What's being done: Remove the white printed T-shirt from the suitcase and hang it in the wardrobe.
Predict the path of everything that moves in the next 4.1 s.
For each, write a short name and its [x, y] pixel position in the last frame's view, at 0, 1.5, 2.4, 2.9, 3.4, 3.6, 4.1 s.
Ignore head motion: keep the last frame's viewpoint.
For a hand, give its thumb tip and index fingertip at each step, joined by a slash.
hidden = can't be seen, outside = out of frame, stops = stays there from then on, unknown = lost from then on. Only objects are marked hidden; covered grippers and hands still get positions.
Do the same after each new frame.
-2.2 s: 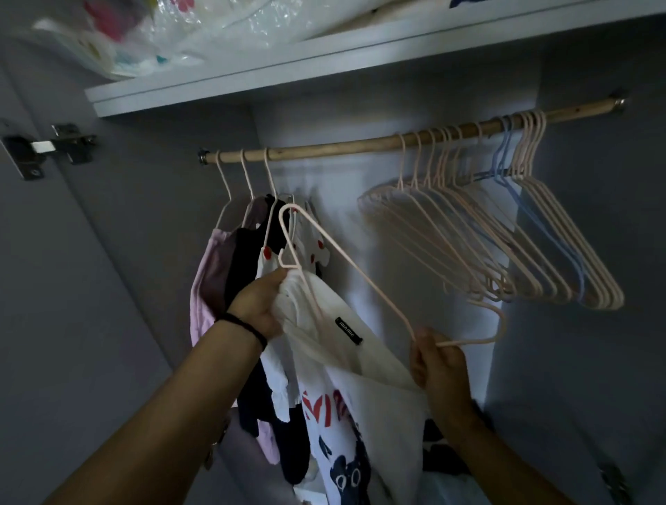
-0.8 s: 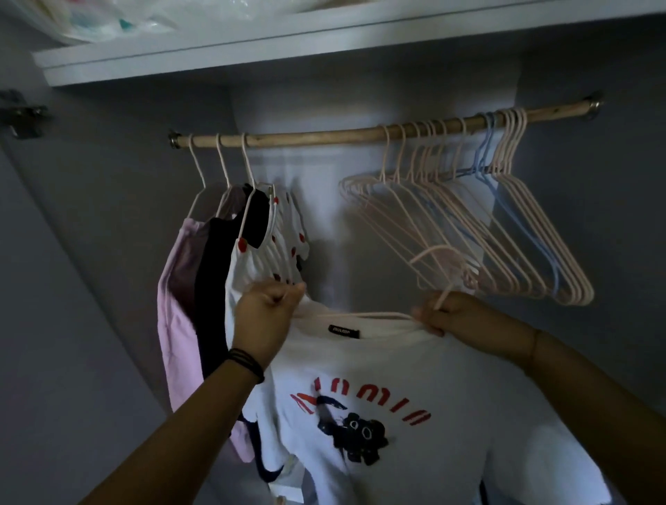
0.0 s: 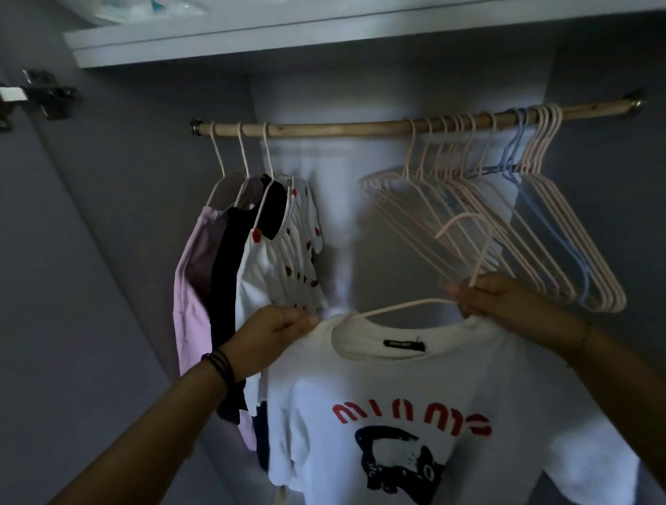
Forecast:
white T-shirt with black cat print: [411, 427] [360, 407] [389, 416] hidden hidden hidden [385, 355]
pale pink hanger: [453, 310] [357, 282] [375, 302] hidden hidden hidden [355, 207]
left hand: [322, 315]/[319, 332] [256, 305]/[266, 307] [301, 315]/[295, 327] unknown
right hand: [449, 285]/[468, 310] [471, 303]/[468, 310] [469, 325]/[494, 345] unknown

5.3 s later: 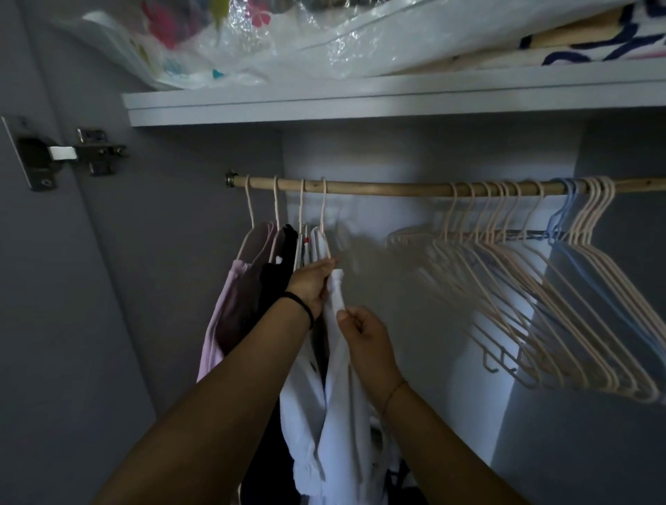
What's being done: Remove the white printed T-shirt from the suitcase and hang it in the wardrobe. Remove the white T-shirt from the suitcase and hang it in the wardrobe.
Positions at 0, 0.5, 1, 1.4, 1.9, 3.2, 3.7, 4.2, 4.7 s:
white T-shirt with black cat print: [343, 401] [339, 424] [326, 457] stops
left hand: [335, 264]/[342, 264] [328, 294]/[334, 297] outside unknown
right hand: [338, 311]/[338, 330] [339, 326]/[332, 325] outside/[255, 482] unknown

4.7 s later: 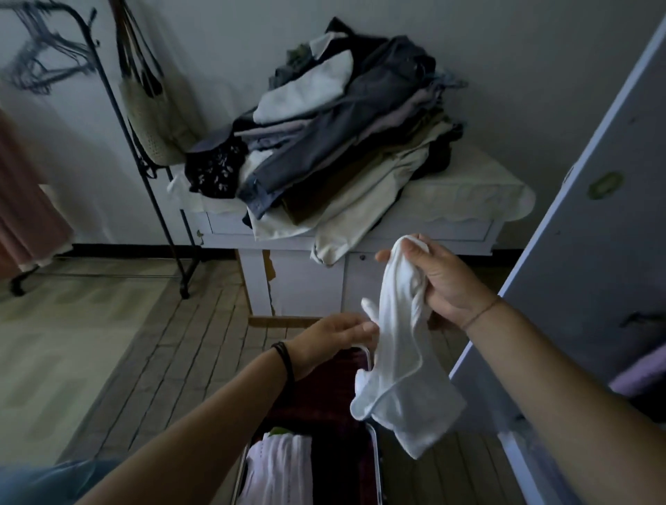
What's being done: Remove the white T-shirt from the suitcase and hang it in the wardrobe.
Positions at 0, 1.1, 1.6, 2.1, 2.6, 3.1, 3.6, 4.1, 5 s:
plain white V-neck T-shirt: [406, 359] [516, 360] outside outside outside outside outside outside outside
left hand: [373, 323]/[376, 335] [543, 216]/[538, 237] outside outside outside outside outside outside outside
right hand: [403, 241]/[401, 249] outside outside outside outside outside outside outside outside

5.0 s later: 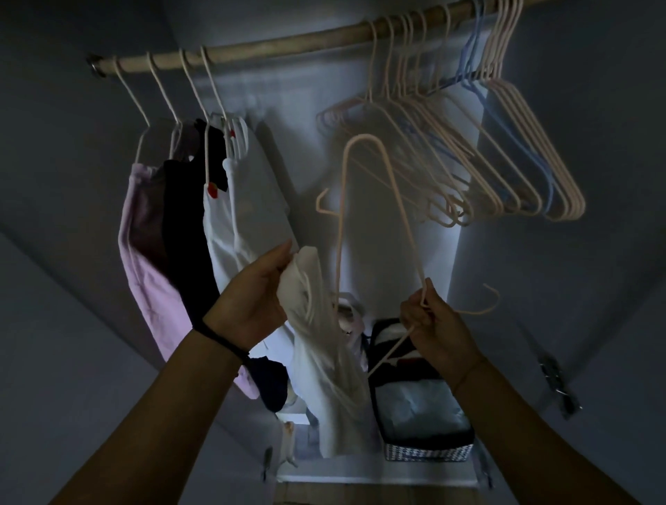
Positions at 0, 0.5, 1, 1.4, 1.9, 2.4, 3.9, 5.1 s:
plain white V-neck T-shirt: [325, 354] [342, 386] [400, 390] [407, 386] [402, 366] [407, 365] [382, 345] [364, 351]
pale pink hanger: [385, 292] [392, 333] [391, 333] [414, 294] [456, 266] [434, 274] [342, 227] [355, 231]
left hand: [292, 245]/[316, 251] [260, 275]/[272, 272] [319, 305]/[317, 314] [306, 284]/[314, 289] [266, 290]/[268, 289] [322, 280]/[309, 296] [243, 259]/[246, 271] [241, 265]/[248, 265]
right hand: [425, 279]/[426, 305] [405, 316]/[406, 338] [376, 313]/[395, 333] [393, 272]/[406, 294] [439, 245]/[448, 267] [421, 261]/[416, 271] [578, 286]/[542, 284] [469, 211]/[461, 197]

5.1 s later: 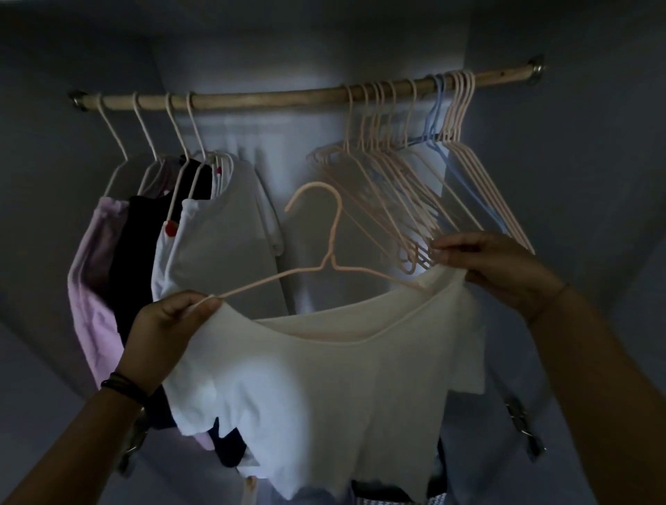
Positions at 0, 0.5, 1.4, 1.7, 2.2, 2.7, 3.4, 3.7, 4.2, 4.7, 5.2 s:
plain white V-neck T-shirt: [338, 396] [346, 396] [401, 388] [391, 386] [380, 373] [330, 300] [265, 274] [267, 297] [249, 318] stops
pale pink hanger: [331, 273] [346, 264] [425, 248] [362, 254] [325, 224] [292, 145] [222, 144] [219, 150] [215, 168] hidden hidden
left hand: [214, 304]/[222, 305] [227, 290]/[239, 293] [243, 280]/[249, 263] [351, 262]/[360, 271] [348, 226]/[359, 230] [329, 183]/[343, 193] [257, 195]/[256, 186] [245, 200]/[243, 190] [221, 281]/[220, 256] outside unknown
right hand: [436, 257]/[429, 243] [399, 276]/[395, 283] [452, 250]/[451, 265] [407, 277]/[392, 290] [369, 255]/[358, 266] [333, 227]/[350, 257] [242, 211]/[265, 226] [244, 218]/[253, 216] [243, 248]/[261, 230] outside/[163, 484] unknown

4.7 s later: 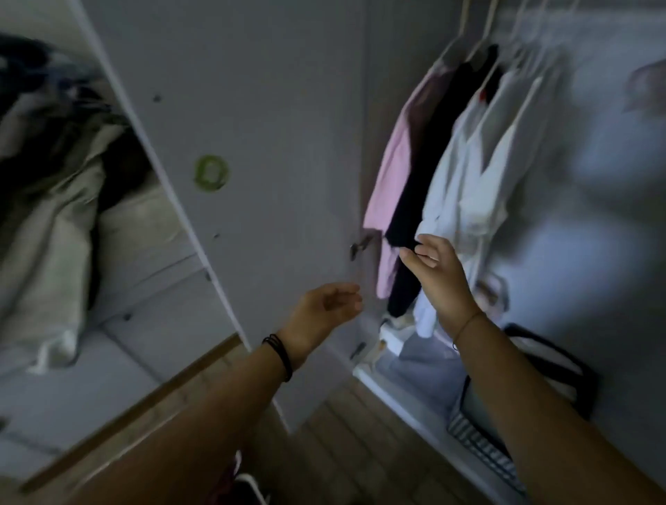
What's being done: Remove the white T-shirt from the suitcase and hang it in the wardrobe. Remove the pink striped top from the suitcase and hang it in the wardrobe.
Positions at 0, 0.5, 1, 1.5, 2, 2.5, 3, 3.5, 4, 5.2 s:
pink striped knit top: hidden outside outside outside outside outside outside outside [245, 469] [532, 204]
left hand: [359, 306]/[359, 289] [150, 501]/[155, 470] outside outside outside outside outside outside [129, 311]/[130, 329] [598, 63]/[565, 114]
right hand: [401, 249]/[414, 236] [202, 403]/[222, 377] outside outside outside outside outside outside [301, 288]/[303, 282] outside

